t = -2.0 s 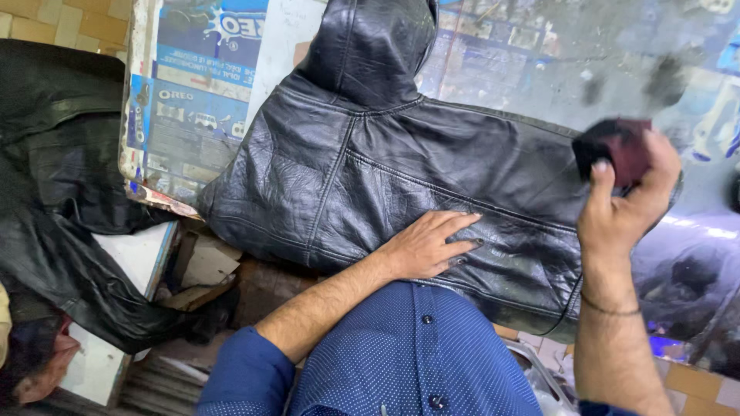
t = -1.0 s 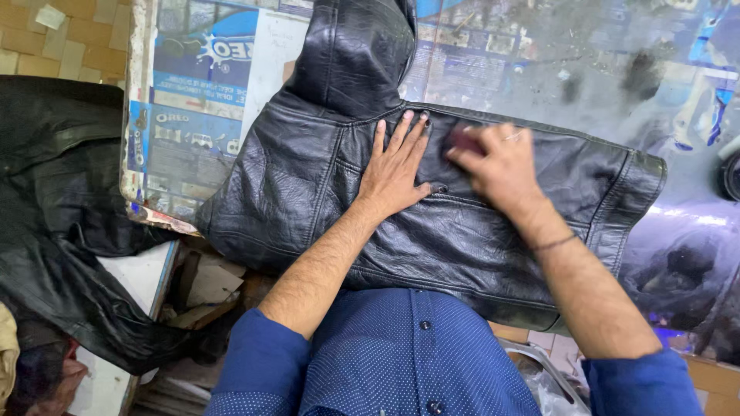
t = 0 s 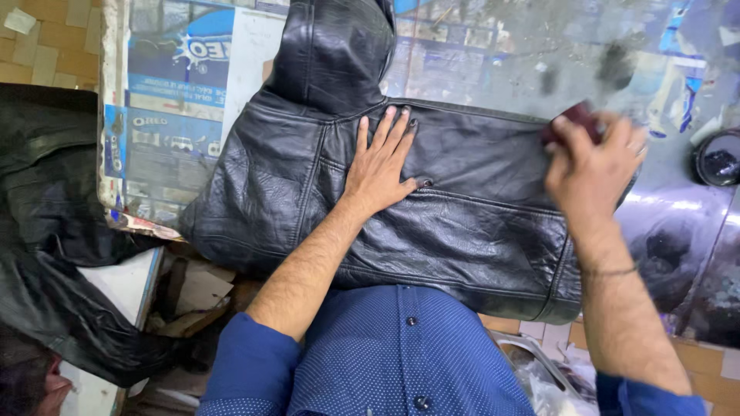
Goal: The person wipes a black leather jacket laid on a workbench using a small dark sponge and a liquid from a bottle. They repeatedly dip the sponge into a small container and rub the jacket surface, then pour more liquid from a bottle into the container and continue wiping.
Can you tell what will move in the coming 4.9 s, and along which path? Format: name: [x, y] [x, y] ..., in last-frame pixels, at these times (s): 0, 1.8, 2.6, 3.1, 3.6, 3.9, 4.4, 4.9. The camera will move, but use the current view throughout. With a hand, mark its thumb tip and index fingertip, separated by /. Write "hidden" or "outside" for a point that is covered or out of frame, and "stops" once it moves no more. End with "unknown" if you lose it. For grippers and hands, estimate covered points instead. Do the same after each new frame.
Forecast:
black leather jacket: [410, 208] [414, 216] [416, 160] [385, 141] [368, 152] stops
small dark maroon sponge: [575, 125] [686, 239] [694, 243] [701, 246] [701, 246] [686, 225] outside [698, 241]
left hand: [422, 184]/[412, 125] [294, 93]/[250, 62] outside [328, 93]/[321, 53] [316, 86]/[305, 50] [338, 147]/[325, 115] [335, 137]/[322, 107] [336, 134]/[323, 106]
right hand: [559, 150]/[554, 133] [664, 243]/[707, 260] [649, 77]/outside [521, 231]/[570, 212] [601, 241]/[650, 245] [666, 229]/[707, 217] [699, 195]/[736, 175] [663, 254]/[683, 234]

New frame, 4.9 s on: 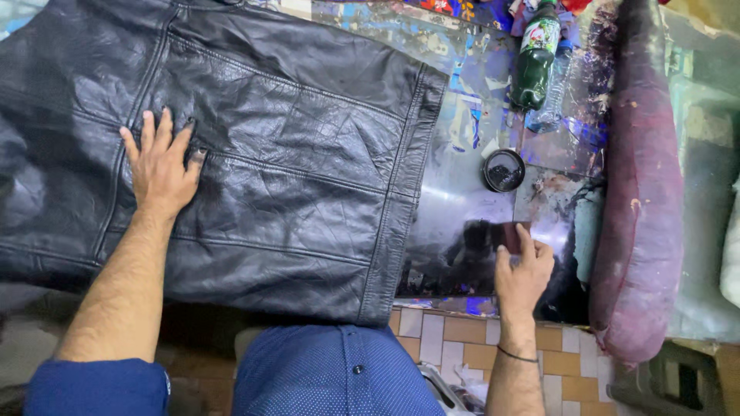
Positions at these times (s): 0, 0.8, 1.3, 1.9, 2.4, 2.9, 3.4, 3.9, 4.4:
small dark maroon sponge: [509, 237] [478, 237] [478, 242] [441, 200] [411, 132] [415, 136] [415, 138] [409, 195] [470, 199]
right hand: [495, 254]/[505, 236] [479, 252]/[482, 229] [464, 253]/[480, 232] [444, 212]/[456, 194] [418, 151]/[409, 140] [431, 158]/[418, 148] [429, 155]/[419, 149] [423, 207]/[416, 199] [469, 207]/[477, 187]

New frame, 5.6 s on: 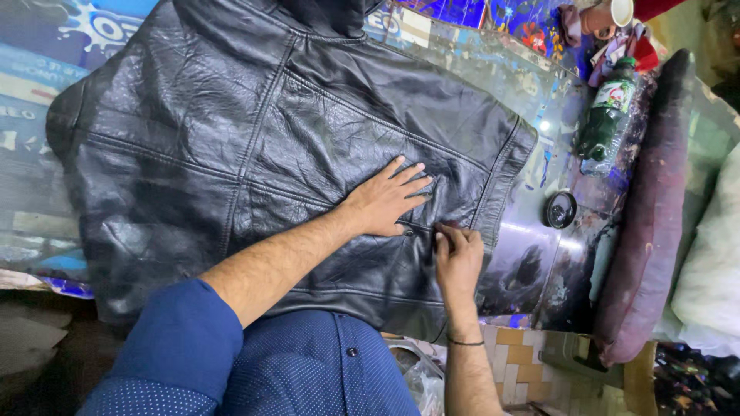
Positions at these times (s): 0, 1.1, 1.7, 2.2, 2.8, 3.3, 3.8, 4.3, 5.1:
small dark maroon sponge: [446, 236] [452, 239] [419, 223] [378, 214] [381, 202] [358, 205] [358, 192] [328, 190] [295, 178]
left hand: [401, 234]/[424, 198] [357, 227]/[379, 192] [351, 225]/[382, 187] [337, 225]/[364, 177] [312, 216]/[345, 164] [315, 216]/[346, 164] [281, 203]/[309, 154] [287, 200]/[307, 145] [263, 197]/[275, 134]
right hand: [453, 235]/[455, 227] [437, 230]/[443, 225] [412, 222]/[424, 214] [379, 214]/[386, 209] [368, 200]/[382, 193] [352, 202]/[360, 197] [345, 190]/[357, 182] [318, 186]/[327, 182] [283, 175]/[291, 167]

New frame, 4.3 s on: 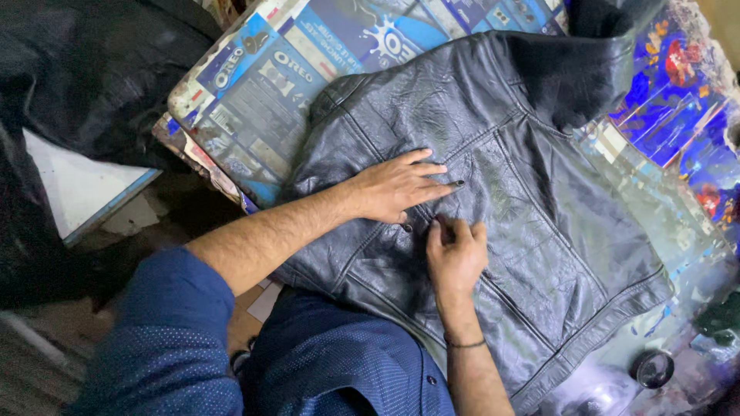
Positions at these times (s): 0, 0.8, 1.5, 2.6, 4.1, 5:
small dark maroon sponge: [445, 231] [428, 208] [456, 216] [437, 181] [461, 145] [513, 110]
left hand: [403, 220]/[450, 187] [388, 208]/[431, 165] [390, 204]/[437, 167] [384, 204]/[434, 161] [435, 131]/[475, 105] [435, 124]/[468, 102]
right hand: [438, 224]/[448, 225] [420, 201]/[429, 198] [442, 219]/[455, 209] [440, 187]/[441, 178] [459, 157]/[462, 144] [500, 128]/[495, 114]

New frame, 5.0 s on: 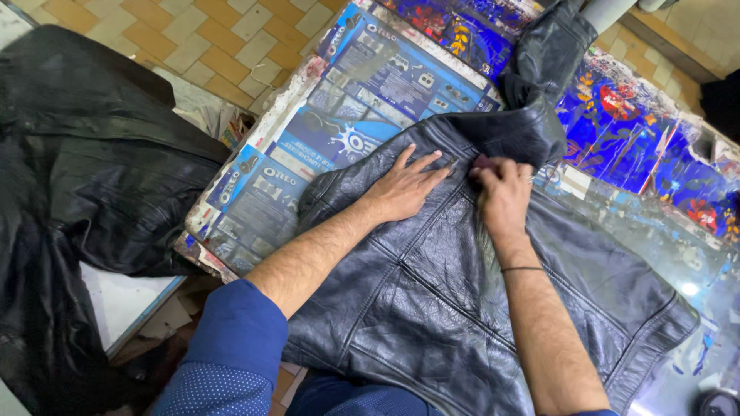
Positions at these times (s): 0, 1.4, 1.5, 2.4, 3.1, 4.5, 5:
small dark maroon sponge: [483, 168] [401, 241] [376, 264] [707, 408] outside [601, 405] [585, 352]
left hand: [420, 191]/[445, 167] [415, 187]/[441, 172] [411, 183]/[434, 171] [335, 230]/[338, 203] [341, 227]/[340, 204] [336, 252]/[334, 223] [390, 225]/[411, 204]
right hand: [476, 184]/[468, 173] [395, 266]/[390, 253] [383, 276]/[380, 262] [678, 404]/[702, 400] outside [578, 406]/[592, 398] [576, 353]/[575, 334]

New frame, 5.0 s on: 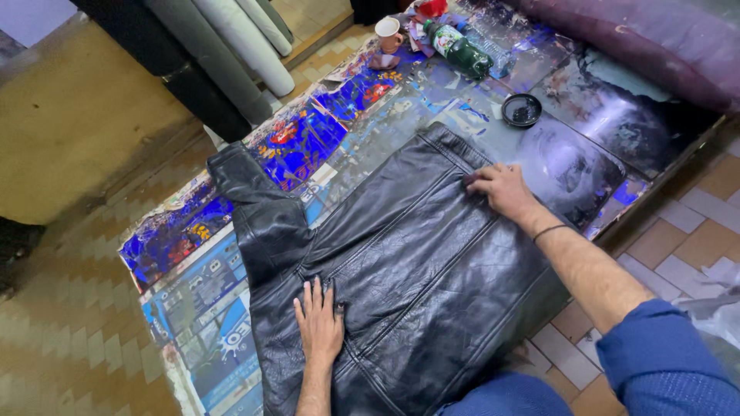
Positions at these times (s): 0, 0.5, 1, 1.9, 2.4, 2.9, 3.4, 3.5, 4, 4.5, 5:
small dark maroon sponge: [474, 183] [454, 182] [491, 216] [468, 167] [460, 173] [497, 212] [480, 243] [496, 216] [460, 238] [440, 214] [493, 175]
left hand: [340, 308]/[329, 284] [347, 302]/[335, 283] [349, 305]/[336, 284] [348, 307]/[335, 286] [350, 306]/[336, 285] [353, 306]/[339, 283] [356, 304]/[342, 282] [357, 303]/[343, 281] [363, 298]/[349, 277] stops
right hand: [474, 189]/[458, 187] [457, 183]/[444, 181] [506, 215]/[490, 211] [465, 188]/[451, 187] [458, 195]/[444, 193] [509, 216]/[495, 215] [500, 240]/[485, 236] [496, 237]/[482, 234] [475, 238]/[461, 236] [455, 208]/[440, 207] [488, 196]/[478, 191]

